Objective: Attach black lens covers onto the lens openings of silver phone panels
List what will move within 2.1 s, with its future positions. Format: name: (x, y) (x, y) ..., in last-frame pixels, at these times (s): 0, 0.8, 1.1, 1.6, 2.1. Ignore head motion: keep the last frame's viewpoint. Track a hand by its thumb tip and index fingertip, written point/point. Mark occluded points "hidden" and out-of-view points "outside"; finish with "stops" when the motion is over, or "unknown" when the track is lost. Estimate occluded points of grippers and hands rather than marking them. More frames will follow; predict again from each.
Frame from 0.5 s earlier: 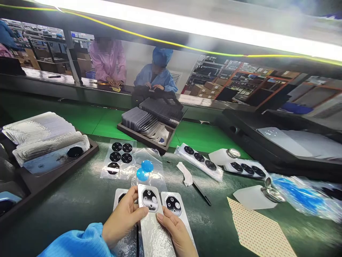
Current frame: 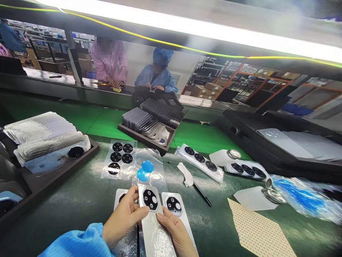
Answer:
silver phone back panel: (154, 224) (152, 223) (152, 223) (151, 220) (149, 218)
left hand: (152, 206)/(150, 193) (148, 202)/(150, 189) (148, 200)/(149, 188) (151, 199)/(149, 186) (148, 198)/(144, 181)

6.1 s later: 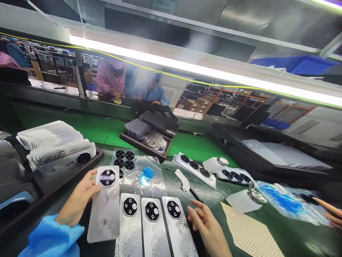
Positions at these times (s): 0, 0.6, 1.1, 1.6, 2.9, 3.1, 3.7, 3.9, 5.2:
silver phone back panel: (105, 203) (107, 220) (107, 223) (108, 224) (154, 188) (153, 187) (153, 189) (153, 190) (158, 197)
black lens cover: (118, 174) (118, 174) (119, 176) (120, 175) (172, 173) (172, 172) (171, 174) (170, 174) (159, 183)
left hand: (107, 181)/(104, 170) (104, 205)/(101, 190) (105, 205)/(104, 193) (106, 205)/(104, 192) (154, 174)/(149, 164) (153, 175)/(149, 167) (152, 176)/(149, 167) (151, 177)/(149, 168) (156, 186)/(154, 175)
right hand: (191, 206)/(191, 201) (118, 183)/(117, 171) (120, 185)/(119, 171) (121, 183)/(117, 172) (174, 177)/(171, 166) (173, 177)/(170, 167) (172, 178)/(169, 168) (172, 178)/(169, 168) (163, 189)/(157, 176)

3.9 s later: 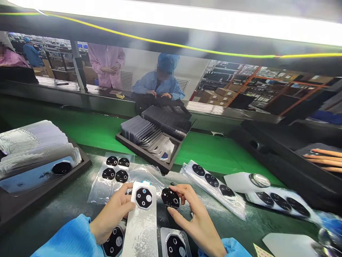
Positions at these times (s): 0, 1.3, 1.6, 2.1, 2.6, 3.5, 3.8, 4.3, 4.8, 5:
silver phone back panel: (141, 223) (147, 236) (147, 236) (147, 236) (146, 235) (145, 236) (145, 238) stops
black lens cover: (170, 198) (152, 211) (152, 211) (151, 211) (151, 210) (149, 211) stops
left hand: (141, 204)/(142, 185) (145, 220)/(148, 196) (147, 220)/(149, 196) (146, 219)/(147, 196) (148, 214)/(146, 194) (146, 215)/(145, 194) (146, 218)/(146, 195) (144, 219)/(145, 195) (139, 217)/(143, 192) (139, 215)/(140, 192)
right hand: (173, 204)/(169, 189) (157, 222)/(149, 202) (156, 222)/(150, 202) (156, 222)/(149, 202) (151, 222)/(148, 198) (147, 225)/(147, 201) (147, 226)/(146, 202) stops

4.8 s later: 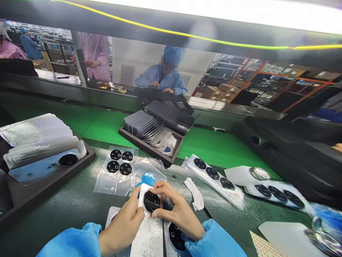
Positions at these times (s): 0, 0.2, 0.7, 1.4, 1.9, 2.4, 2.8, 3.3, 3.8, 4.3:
silver phone back panel: (149, 226) (149, 226) (151, 225) (153, 192) (156, 183) stops
black lens cover: (152, 201) (153, 201) (155, 201) (158, 170) (159, 163) stops
left hand: (144, 205)/(147, 183) (143, 204)/(144, 183) (146, 202)/(146, 180) (156, 173)/(154, 159) (156, 166)/(156, 154) stops
right hand: (151, 214)/(149, 194) (151, 213)/(150, 193) (153, 213)/(153, 193) (155, 179)/(156, 165) (157, 170)/(156, 158) stops

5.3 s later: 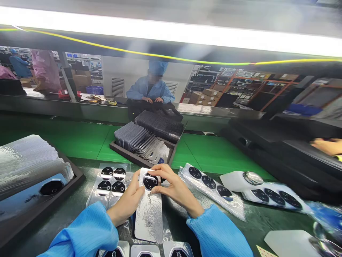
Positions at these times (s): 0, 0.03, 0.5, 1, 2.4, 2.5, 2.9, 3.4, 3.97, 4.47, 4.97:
silver phone back panel: (149, 205) (149, 204) (145, 207) (143, 209) (148, 210) (147, 210) (144, 211) (141, 212) (144, 238) outside outside
black lens cover: (151, 181) (151, 181) (148, 183) (148, 183) (149, 182) (149, 182) (148, 184) (147, 185) (156, 215) (138, 237) (115, 254)
left hand: (147, 185)/(147, 169) (147, 185)/(146, 169) (152, 186)/(147, 171) (150, 184)/(145, 171) (147, 182)/(145, 173) (148, 181)/(146, 172) (154, 187)/(147, 174) (155, 194)/(149, 176) (158, 209)/(143, 207) outside/(129, 244) unknown
right hand: (149, 189)/(147, 175) (149, 189)/(147, 175) (146, 191)/(147, 178) (150, 188)/(146, 173) (154, 174)/(153, 176) (154, 174)/(153, 176) (154, 174)/(154, 177) (150, 186)/(151, 181) (151, 195)/(165, 205) (140, 229)/(142, 225) (116, 253)/(117, 235)

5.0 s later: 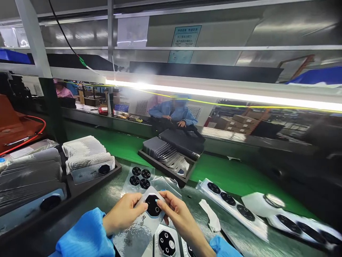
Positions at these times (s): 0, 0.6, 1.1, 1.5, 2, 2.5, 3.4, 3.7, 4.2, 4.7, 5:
silver phone back panel: (139, 226) (155, 236) (153, 234) (151, 226) (150, 213) (160, 218) (166, 221) (168, 222) stops
black lens cover: (153, 206) (157, 210) (159, 208) (160, 204) (158, 199) (160, 193) (161, 195) stops
right hand: (156, 200)/(153, 200) (156, 204)/(152, 208) (159, 201)/(155, 204) (162, 197)/(158, 197) (162, 196)/(160, 196) (162, 181)/(162, 186) stops

